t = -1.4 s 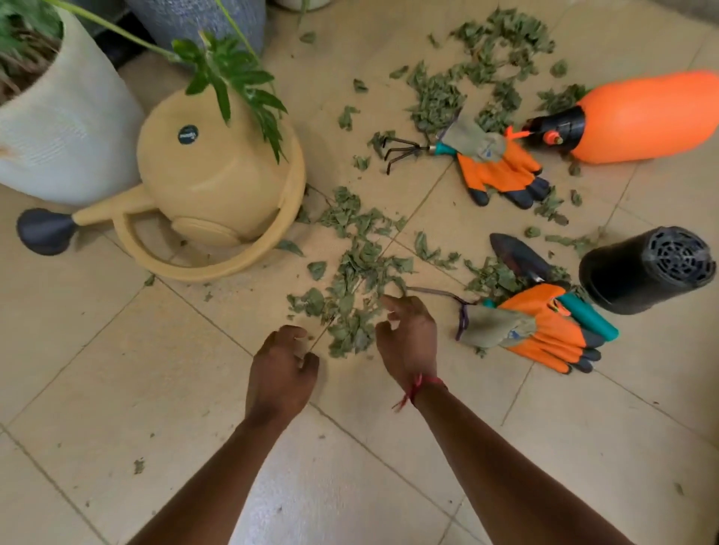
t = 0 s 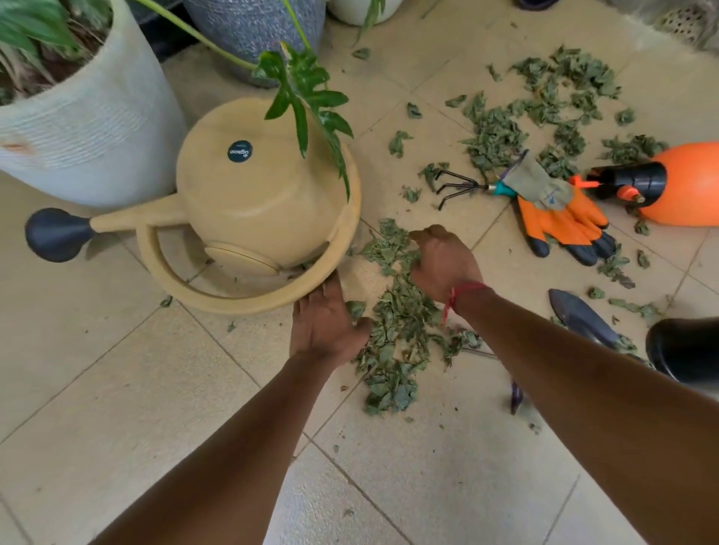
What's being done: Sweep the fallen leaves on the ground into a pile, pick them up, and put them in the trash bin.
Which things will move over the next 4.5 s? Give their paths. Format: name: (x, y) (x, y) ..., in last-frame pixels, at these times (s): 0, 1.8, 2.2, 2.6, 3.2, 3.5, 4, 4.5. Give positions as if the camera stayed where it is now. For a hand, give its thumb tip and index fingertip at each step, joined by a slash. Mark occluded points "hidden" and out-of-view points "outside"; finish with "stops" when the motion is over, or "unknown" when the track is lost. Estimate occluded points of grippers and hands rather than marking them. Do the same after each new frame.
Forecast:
large bunch of dried green leaves: (398, 320) (387, 351) (396, 339) (387, 343) (383, 330) (367, 311) (361, 316) (366, 317)
beige watering can: (261, 193) (246, 169) stops
left hand: (369, 317)/(326, 259) (362, 308)/(347, 251) (390, 353)/(365, 286) (347, 367)/(301, 319) (408, 402)/(334, 328) (367, 363)/(296, 298) (335, 381)/(293, 286) (327, 374)/(294, 274)
right hand: (420, 263)/(410, 235) (375, 298)/(353, 291) (429, 308)/(405, 272) (443, 314)/(425, 269) (414, 344)/(412, 297) (432, 305)/(420, 264) (396, 277)/(373, 241) (439, 323)/(415, 259)

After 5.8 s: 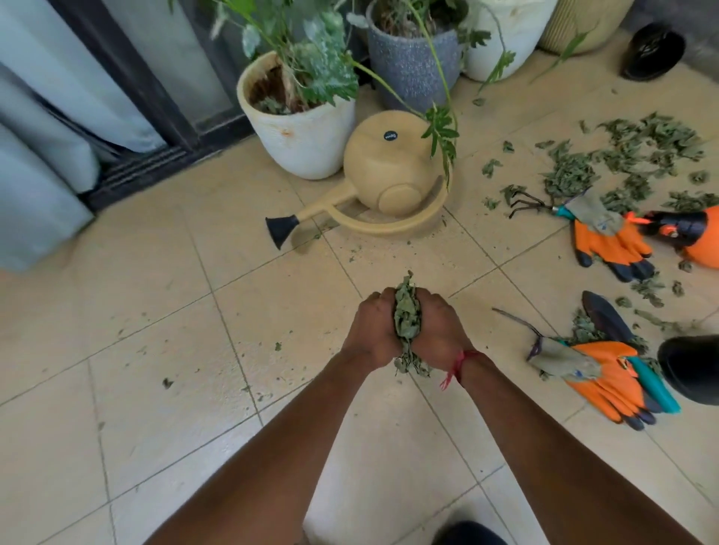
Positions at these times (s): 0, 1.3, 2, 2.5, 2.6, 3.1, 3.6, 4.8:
large bunch of dried green leaves: (407, 320) outside outside stops
left hand: (397, 333)/(398, 309) outside outside outside outside outside outside (143, 390)/(142, 386)
right hand: (404, 328)/(403, 303) outside outside (13, 447)/outside (14, 450)/outside outside outside (202, 378)/(179, 376)

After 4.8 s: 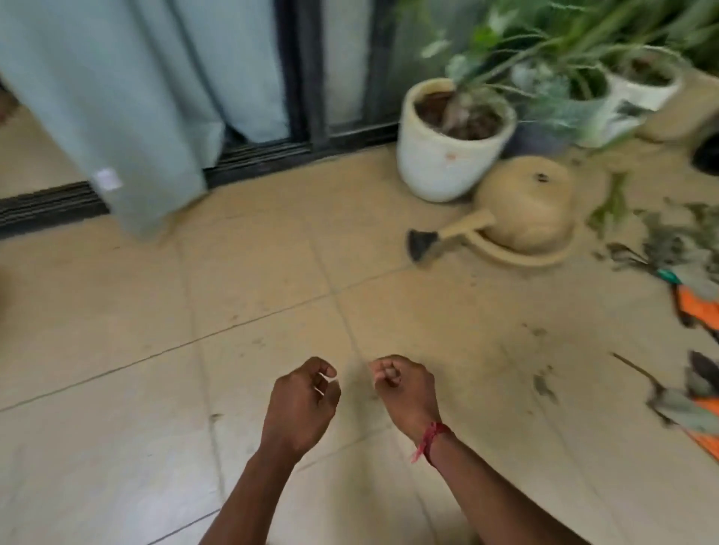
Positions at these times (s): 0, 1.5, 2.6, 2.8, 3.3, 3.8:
small pinch of leaf scraps: (544, 384) (543, 343) (536, 333) (545, 321) (351, 311) outside
left hand: (334, 383)/(337, 379) (493, 354)/(496, 345) (517, 330)/(515, 336) (522, 323)/(526, 329) (340, 327)/(349, 324) outside
right hand: (386, 380)/(367, 374) (528, 354)/(543, 343) (529, 344)/(527, 335) (530, 331)/(531, 322) (349, 326)/(346, 311) outside

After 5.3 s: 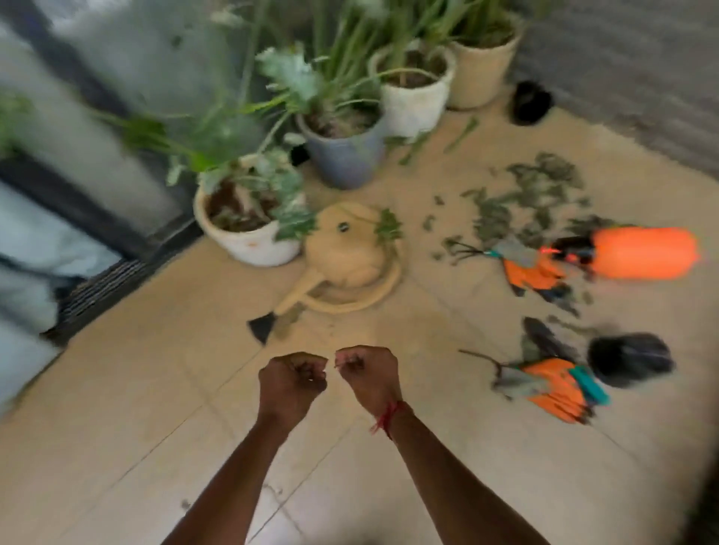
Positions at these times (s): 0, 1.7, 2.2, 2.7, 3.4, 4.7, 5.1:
orange and gray glove with weeder: (545, 385) (545, 385) (532, 400) (521, 412) (460, 396) (422, 356) (422, 356)
teal-handled trowel: (564, 357) (564, 357) (564, 357) (556, 348) (500, 341) (449, 338) (449, 338)
bunch of dried leaves with a wrapper: (533, 350) (533, 350) (533, 350) (533, 350) (533, 350) (541, 354) (518, 338)
left hand: (321, 384)/(326, 370) (661, 357)/(658, 345) unknown
right hand: (343, 371)/(336, 372) (651, 356)/(639, 367) unknown

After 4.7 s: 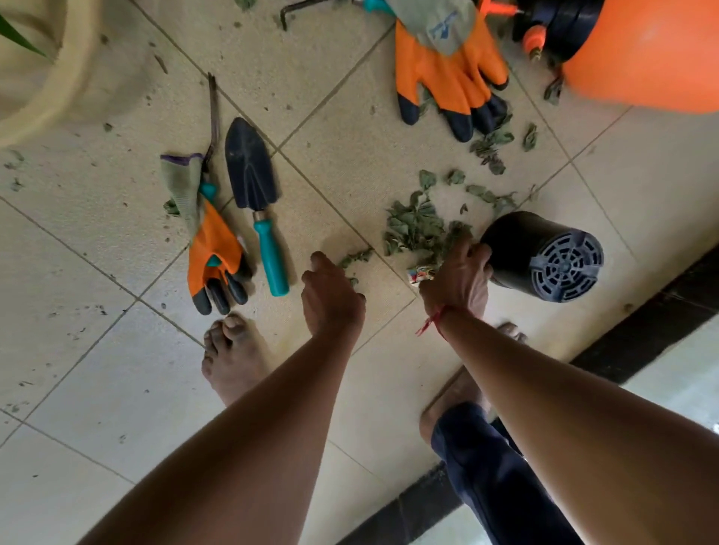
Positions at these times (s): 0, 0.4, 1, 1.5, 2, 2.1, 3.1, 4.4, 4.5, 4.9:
bunch of dried leaves with a wrapper: (421, 230) (386, 211) (388, 207) (393, 206) (393, 196) (390, 193) (379, 239) hidden hidden hidden
left hand: (355, 290)/(323, 265) (372, 251)/(354, 228) (351, 267)/(332, 224) (360, 261)/(340, 185) (345, 253)/(344, 166) (345, 269)/(315, 181) (380, 221)/(374, 217) unknown
right hand: (444, 283)/(465, 241) (418, 242)/(426, 192) (470, 204)/(477, 148) (438, 242)/(433, 191) (393, 252)/(440, 189) (412, 243)/(440, 177) (374, 263)/(378, 217) unknown

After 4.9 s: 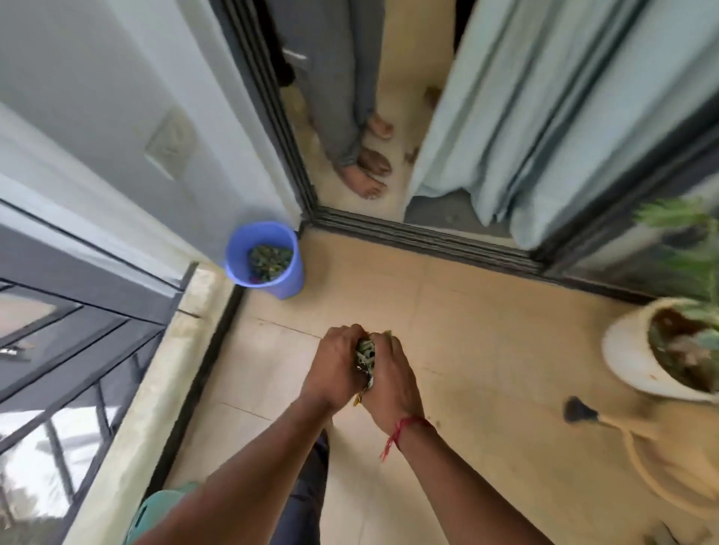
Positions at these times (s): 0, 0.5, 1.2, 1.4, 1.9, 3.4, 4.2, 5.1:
bunch of dried leaves with a wrapper: (365, 357) (258, 258) (272, 260) (272, 260) (272, 260) hidden hidden hidden
left hand: (356, 374)/(358, 352) (254, 263)/(251, 256) (262, 279)/(259, 262) (295, 302)/(299, 286) (457, 450)/(467, 434) outside outside outside
right hand: (367, 379)/(364, 340) (255, 274)/(258, 253) (289, 274)/(286, 253) (319, 298)/(318, 279) (497, 481)/(500, 450) outside outside outside

